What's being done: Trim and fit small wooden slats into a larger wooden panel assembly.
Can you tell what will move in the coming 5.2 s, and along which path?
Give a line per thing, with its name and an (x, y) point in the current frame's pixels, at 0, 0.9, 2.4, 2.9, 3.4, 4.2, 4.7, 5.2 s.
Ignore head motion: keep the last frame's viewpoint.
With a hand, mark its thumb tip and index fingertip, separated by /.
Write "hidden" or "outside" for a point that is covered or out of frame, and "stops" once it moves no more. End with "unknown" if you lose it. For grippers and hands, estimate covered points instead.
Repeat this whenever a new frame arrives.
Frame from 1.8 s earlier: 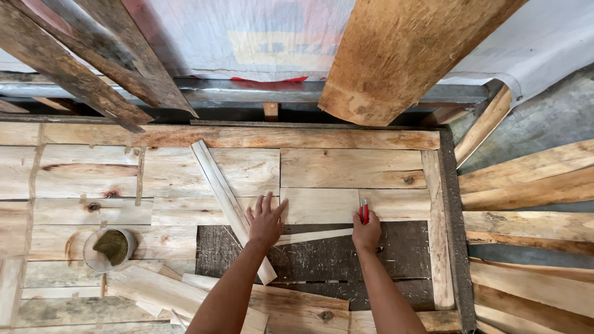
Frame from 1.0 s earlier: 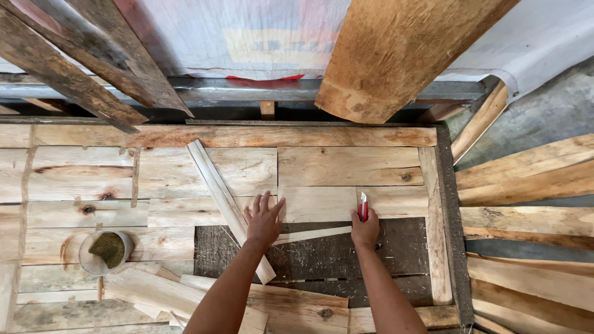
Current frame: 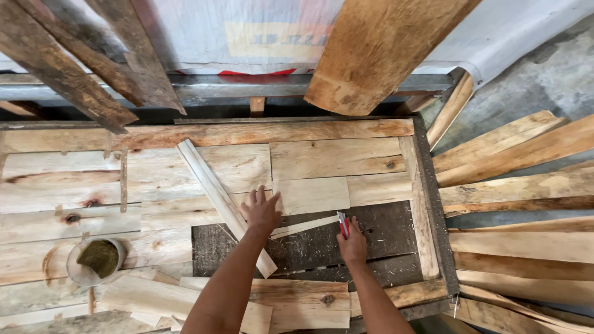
red utility knife: (343, 227) (345, 202) (367, 195) (375, 197) (373, 225) (378, 231) stops
short pale wooden slat: (378, 188) (378, 188) (378, 188) (378, 188) (378, 188) (378, 188) (380, 190) (408, 184)
left hand: (281, 213)/(280, 193) (277, 213)/(283, 188) (340, 203)/(340, 184) stops
right hand: (341, 232)/(348, 217) (339, 210)/(339, 187) (355, 202)/(361, 189) (364, 203)/(368, 200) (359, 228)/(370, 221) (383, 203)/(379, 205) (386, 204)/(384, 204) (419, 199)/(418, 198)

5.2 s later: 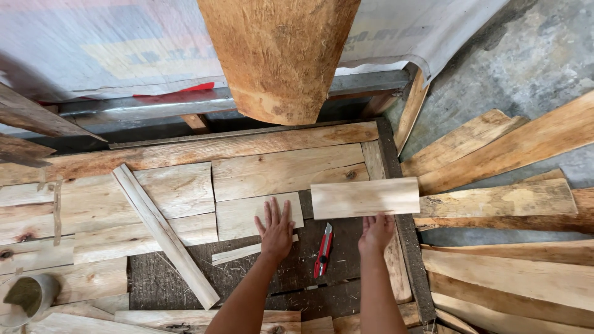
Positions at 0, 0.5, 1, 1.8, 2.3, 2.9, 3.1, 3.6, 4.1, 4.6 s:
short pale wooden slat: (365, 198) (329, 218) (318, 207) (327, 206) stops
left hand: (292, 221)/(287, 201) (272, 206)/(274, 198) (279, 212)/(280, 210) (288, 213)/(278, 203) (289, 213)/(277, 201) (289, 215)/(277, 201) (288, 215)/(276, 202) (287, 215)/(275, 200) (288, 216)/(276, 201) (287, 231)/(295, 203)
right hand: (382, 212)/(382, 211) (326, 201)/(320, 198) (314, 214)/(331, 195) (329, 214)/(348, 197) (329, 213)/(348, 197) (329, 214)/(349, 197) (329, 213)/(349, 196) (327, 214)/(347, 198) stops

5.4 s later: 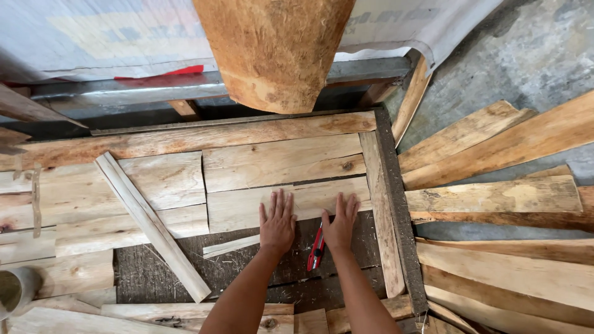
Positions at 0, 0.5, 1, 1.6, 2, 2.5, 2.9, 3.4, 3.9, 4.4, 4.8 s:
red utility knife: (316, 248) (320, 240) (322, 234) (306, 208) (301, 205) stops
right hand: (323, 211)/(341, 192) (310, 254)/(327, 239) (317, 248)/(327, 240) (301, 221)/(312, 199) (297, 220)/(307, 196) (296, 220)/(305, 196) (296, 219)/(307, 197) (291, 221)/(304, 196) (293, 221)/(303, 194) (294, 227)/(303, 199) (295, 228)/(302, 200)

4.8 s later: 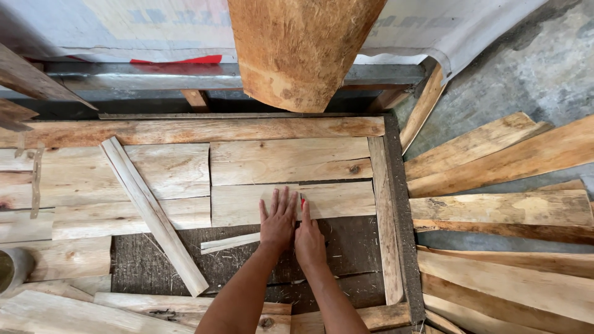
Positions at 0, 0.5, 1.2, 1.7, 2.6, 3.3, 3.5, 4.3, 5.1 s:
red utility knife: (303, 203) (303, 206) (303, 216) (304, 226) (307, 210) (304, 201) (304, 198) (304, 214) (305, 232)
right hand: (299, 227)/(309, 199) (299, 230)/(308, 202) (298, 243)/(308, 214) (299, 251)/(309, 224) (303, 227)/(315, 203) (300, 218)/(311, 194) (299, 219)/(309, 193) (299, 239)/(309, 211) (301, 259)/(311, 232)

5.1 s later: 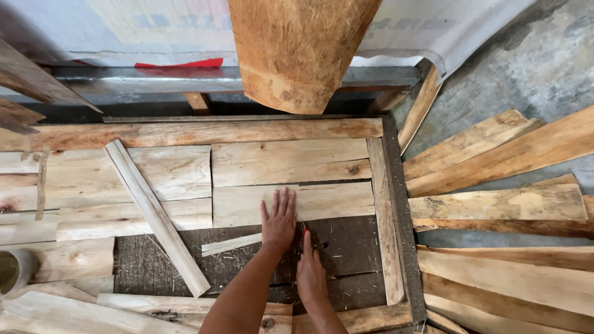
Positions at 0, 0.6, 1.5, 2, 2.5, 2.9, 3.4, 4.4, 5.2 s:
red utility knife: (304, 231) (304, 201) (303, 208) (326, 199) (323, 186) (321, 187) (321, 188) (314, 189) (316, 188)
left hand: (294, 213)/(293, 191) (295, 215)/(292, 193) (295, 215)/(292, 192) (296, 216)/(293, 194) (296, 216)/(293, 193) (288, 202)/(275, 185) (287, 198)/(274, 187) (289, 197)/(277, 188) (288, 214)/(293, 192)
right hand: (301, 258)/(310, 230) (301, 216)/(312, 193) (299, 230)/(308, 203) (318, 206)/(321, 208) (316, 193)/(315, 191) (314, 194)/(315, 190) stops

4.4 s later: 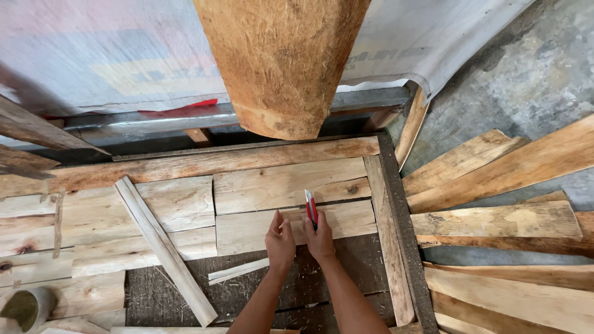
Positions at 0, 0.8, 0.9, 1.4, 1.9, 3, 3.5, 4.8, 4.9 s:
red utility knife: (311, 210) (313, 208) (308, 217) (305, 221) (303, 220) (300, 218) (303, 231) (300, 220) (300, 222)
left hand: (286, 220)/(276, 211) (287, 236)/(292, 213) (287, 237)/(292, 214) (290, 235)/(292, 214) (291, 235)/(293, 214) stops
right hand: (307, 217)/(310, 209) (307, 216)/(314, 208) (307, 221)/(315, 206) (305, 229)/(310, 211) (302, 230)/(310, 212) (299, 234)/(308, 211) (304, 249)/(309, 226) (300, 237)/(308, 211) (299, 240)/(307, 214)

